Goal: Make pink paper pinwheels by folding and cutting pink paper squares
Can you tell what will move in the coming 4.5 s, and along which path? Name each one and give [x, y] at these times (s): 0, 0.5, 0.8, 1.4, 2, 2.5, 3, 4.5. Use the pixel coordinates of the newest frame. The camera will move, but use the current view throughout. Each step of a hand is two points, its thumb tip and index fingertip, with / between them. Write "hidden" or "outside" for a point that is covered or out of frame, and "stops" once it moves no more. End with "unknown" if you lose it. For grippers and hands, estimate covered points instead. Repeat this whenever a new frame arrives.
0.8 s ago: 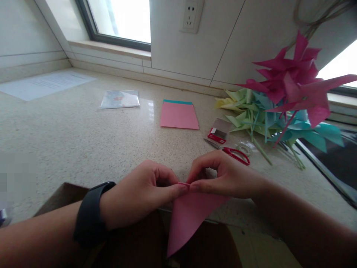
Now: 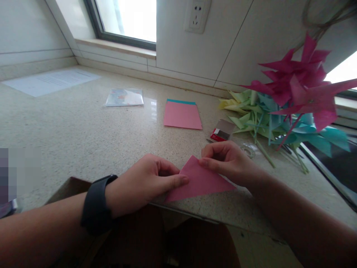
folded pink paper: [198, 181] [200, 172] [205, 168] [205, 167] [199, 167] [193, 172] [193, 173] [185, 173]
left hand: [191, 179]/[177, 197] [187, 175]/[174, 194] [189, 179]/[183, 193] [189, 179]/[180, 192] [181, 172]/[172, 187] [177, 181]/[183, 177] [177, 195]/[182, 182] [155, 208]/[174, 189]
right hand: [195, 163]/[208, 169] [200, 155]/[212, 163] [202, 151]/[213, 160] [205, 150]/[215, 157] [199, 154]/[207, 161] [196, 162]/[199, 165] [196, 162]/[199, 162] [191, 180]/[186, 170]

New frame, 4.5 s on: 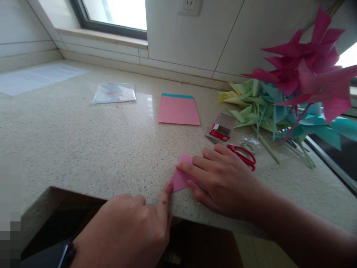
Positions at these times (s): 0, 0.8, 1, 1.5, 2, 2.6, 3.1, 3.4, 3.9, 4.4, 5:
folded pink paper: [182, 174] [184, 175] [184, 181] [186, 192] [186, 186] [188, 180] [180, 170] [173, 158] [173, 160] [186, 193] [158, 184]
left hand: [149, 216]/[170, 192] [157, 221]/[165, 201] [173, 233]/[170, 232] [188, 234]/[189, 186] [179, 237]/[187, 187] [168, 214]/[186, 189] [168, 208]/[179, 180] [165, 209]/[182, 178] [166, 210]/[179, 183] [174, 215]/[189, 209] [164, 162]/[164, 151]
right hand: [189, 183]/[184, 171] [194, 170]/[187, 157] [190, 170]/[184, 157] [186, 183]/[180, 174] [195, 184]/[191, 181] [212, 166]/[215, 172] [208, 160]/[198, 159] [198, 181]/[184, 181] [207, 189]/[192, 195] [215, 148]/[206, 152] [229, 145]/[239, 150]

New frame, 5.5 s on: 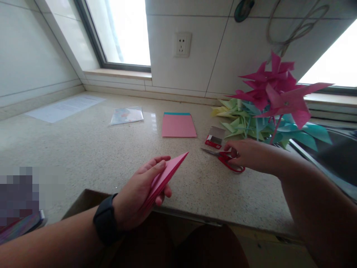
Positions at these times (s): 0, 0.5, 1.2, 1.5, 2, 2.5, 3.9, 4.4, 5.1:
folded pink paper: [165, 176] [165, 172] [164, 172] [165, 172] [170, 173] [172, 172] [176, 189] stops
red-handled scissors: [224, 156] [224, 158] [225, 161] [222, 168] [228, 170] [231, 174] [231, 188] [230, 187] [229, 186]
left hand: [165, 163]/[170, 159] [163, 160]/[169, 158] [161, 160]/[169, 159] [162, 160]/[170, 158] [176, 171]/[163, 152] [177, 173]/[177, 176] [182, 193]/[187, 196] [180, 193]/[188, 192] [180, 191]/[190, 190]

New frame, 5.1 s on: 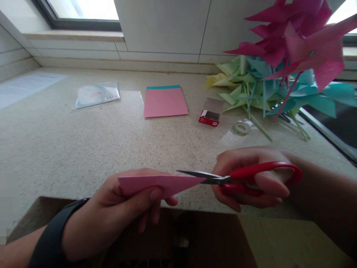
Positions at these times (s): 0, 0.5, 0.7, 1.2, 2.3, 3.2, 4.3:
folded pink paper: [158, 184] [158, 183] [158, 183] [159, 184] [164, 186] [168, 190] [172, 198]
red-handled scissors: [232, 179] [230, 178] [229, 178] [231, 178] [229, 181] [224, 185] [222, 194]
left hand: [162, 190]/[177, 185] [161, 188]/[176, 184] [161, 188]/[175, 184] [162, 190]/[178, 185] [167, 192]/[181, 191] [170, 197]/[183, 208] [174, 206]/[185, 219]
right hand: [274, 188]/[237, 216] [260, 186]/[235, 210] [265, 181]/[239, 209] [260, 179]/[239, 219] [265, 188]/[236, 225] [254, 207]/[231, 217] [262, 224]/[224, 233]

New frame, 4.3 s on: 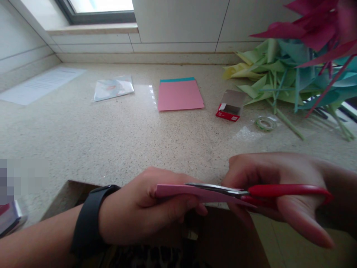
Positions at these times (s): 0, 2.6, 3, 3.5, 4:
folded pink paper: [192, 193] [190, 170] [189, 157] [198, 147] [208, 144]
red-handled scissors: [251, 194] [265, 159] [237, 139] [244, 134] [251, 132]
left hand: [196, 202]/[207, 215] [192, 172]/[200, 150] [185, 163]/[191, 150] [185, 156]/[190, 139] [175, 154]/[199, 124]
right hand: [316, 233]/[251, 234] [314, 202]/[222, 173] [229, 150]/[205, 146] [223, 148]/[239, 156] [231, 149]/[248, 159]

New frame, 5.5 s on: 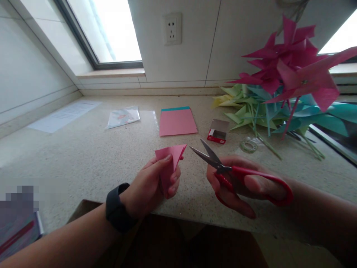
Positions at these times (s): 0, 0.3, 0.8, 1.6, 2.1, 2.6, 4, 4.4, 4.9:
folded pink paper: [170, 161] [171, 162] [172, 161] [174, 165] [178, 177] [182, 187] [181, 184] [182, 184] [188, 194]
red-handled scissors: [231, 173] [231, 175] [233, 171] [238, 170] [247, 178] [248, 187] [243, 186] [242, 185] [240, 193]
left hand: [174, 156]/[182, 159] [174, 156]/[176, 168] [173, 156]/[176, 168] [172, 164]/[179, 174] [175, 179]/[186, 195] [180, 190]/[190, 204] [178, 187]/[187, 201] [179, 187]/[188, 203] [183, 199]/[203, 196]
right hand: [247, 181]/[217, 192] [246, 184]/[221, 197] [248, 179]/[223, 192] [259, 177]/[229, 192] [287, 190]/[242, 204] [283, 204]/[244, 214] [274, 212]/[242, 209] [268, 208]/[244, 208] [272, 218]/[241, 218]

